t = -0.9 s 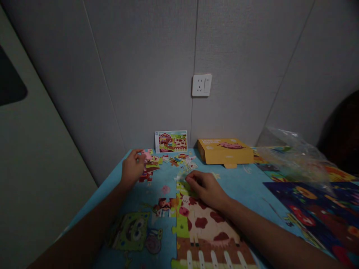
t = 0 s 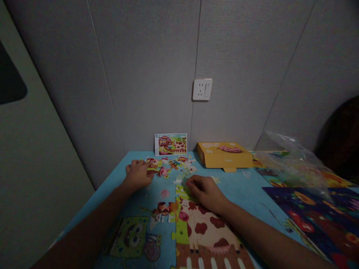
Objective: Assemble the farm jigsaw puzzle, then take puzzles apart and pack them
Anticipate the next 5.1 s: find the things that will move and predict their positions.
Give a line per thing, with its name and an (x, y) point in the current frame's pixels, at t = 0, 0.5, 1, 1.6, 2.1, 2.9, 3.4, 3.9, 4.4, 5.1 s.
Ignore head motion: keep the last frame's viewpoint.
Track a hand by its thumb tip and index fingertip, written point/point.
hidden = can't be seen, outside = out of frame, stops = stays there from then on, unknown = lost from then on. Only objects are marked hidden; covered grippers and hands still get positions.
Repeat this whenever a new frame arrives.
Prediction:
brown and green puzzle piece: hidden hidden (182, 180) (192, 174) (188, 182) (187, 185) (187, 186) (198, 167) (190, 170) (193, 167)
purple and brown puzzle piece: (151, 168) (152, 167) (165, 169) (176, 176) (177, 183) (181, 175) (178, 184) hidden hidden hidden
left hand: (152, 173)/(152, 165) (154, 170)/(152, 160) (169, 173)/(168, 161) (179, 184)/(178, 173) (181, 198)/(186, 179) (173, 175)/(174, 175) (176, 187)/(182, 178) (155, 168)/(153, 161) (157, 172)/(156, 166) (149, 162)/(151, 159)
right hand: (188, 184)/(188, 189) (189, 184)/(188, 189) (185, 183)/(184, 175) (194, 172)/(198, 179) (188, 178)/(189, 184) unknown

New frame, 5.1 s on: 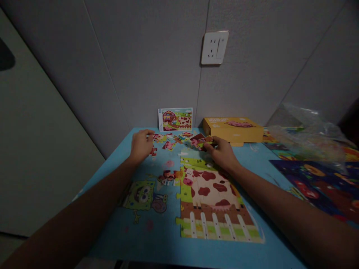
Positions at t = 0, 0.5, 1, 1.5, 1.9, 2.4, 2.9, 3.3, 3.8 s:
brown and green puzzle piece: (198, 140) (198, 142) (194, 147) stops
white, pink and red puzzle piece: hidden (146, 139) (145, 139) (173, 151) (170, 153) (169, 158) stops
left hand: (153, 136)/(155, 134) (151, 141)/(147, 138) (149, 142)/(147, 134) (170, 146)/(176, 141) (168, 149)/(173, 141) (170, 149)/(171, 140) (174, 161)/(178, 154) stops
right hand: (205, 144)/(204, 144) (202, 145)/(204, 145) (199, 148)/(203, 140) (193, 149)/(190, 141) (194, 152)/(189, 148) (196, 152)/(190, 149) (195, 157)/(189, 152) stops

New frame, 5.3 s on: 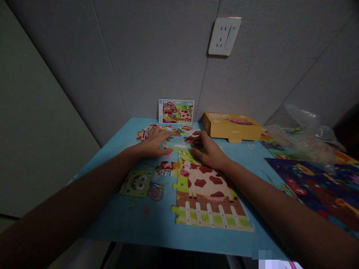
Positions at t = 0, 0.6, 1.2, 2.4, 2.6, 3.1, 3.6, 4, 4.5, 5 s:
red and yellow barn puzzle piece with white stripe: hidden hidden (150, 126) (179, 145) (179, 144) (179, 144) (180, 144) (178, 148) stops
left hand: (172, 150)/(178, 139) (156, 136)/(148, 129) (153, 133)/(153, 120) (179, 152)/(183, 141) (180, 147)/(178, 148) (180, 146)/(181, 144) (178, 146)/(180, 141) (176, 148)/(180, 146) (176, 150)/(182, 143) (177, 152)/(185, 142)
right hand: (192, 150)/(191, 135) (188, 155)/(185, 151) (191, 154)/(186, 151) (193, 141)/(196, 146) (189, 148)/(191, 150) (193, 144)/(196, 147) (195, 141)/(202, 147) (192, 147)/(196, 151) (194, 145)/(197, 149) (194, 145)/(197, 150)

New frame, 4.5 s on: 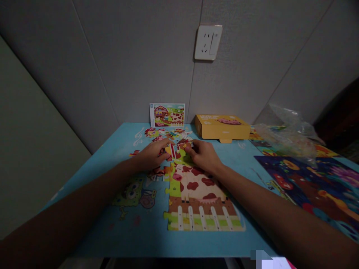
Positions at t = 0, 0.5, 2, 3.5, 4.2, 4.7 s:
left hand: (168, 154)/(174, 147) (169, 156)/(177, 146) (169, 155)/(175, 148) (175, 155)/(176, 150) (174, 155)/(177, 149) (173, 152)/(176, 148)
right hand: (186, 148)/(190, 152) (186, 148)/(189, 153) (187, 148)/(192, 154) (183, 150)/(188, 155) (181, 150)/(188, 156) (179, 151)/(188, 156)

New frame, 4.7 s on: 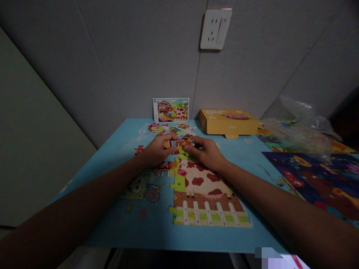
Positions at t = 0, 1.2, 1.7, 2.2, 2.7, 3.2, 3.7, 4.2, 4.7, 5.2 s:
brown and green puzzle piece: (187, 143) (189, 142) (189, 142) (189, 143) (189, 143) (194, 137) (189, 142) stops
red and yellow barn puzzle piece with white stripe: (171, 144) (172, 140) (172, 140) (173, 140) (173, 140) (149, 124) (151, 133) (171, 142) (171, 138) (172, 143)
left hand: (178, 148)/(181, 143) (182, 143)/(175, 137) (181, 143)/(176, 137) (182, 145)/(178, 141) (182, 145)/(179, 142) (153, 121)/(153, 125) (155, 127)/(153, 130) (171, 142)/(172, 144) (173, 142)/(170, 134) (178, 153)/(180, 139)
right hand: (184, 146)/(192, 152) (188, 146)/(187, 142) unknown

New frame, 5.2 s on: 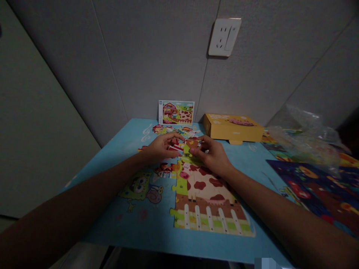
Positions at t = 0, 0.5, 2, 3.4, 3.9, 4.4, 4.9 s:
red and yellow barn puzzle piece with white stripe: (176, 145) (175, 144) (175, 144) (147, 124) (149, 128) stops
left hand: (181, 156)/(184, 142) (181, 150)/(177, 140) (184, 155)/(183, 145) (146, 128)/(144, 135) (148, 129)/(145, 133) stops

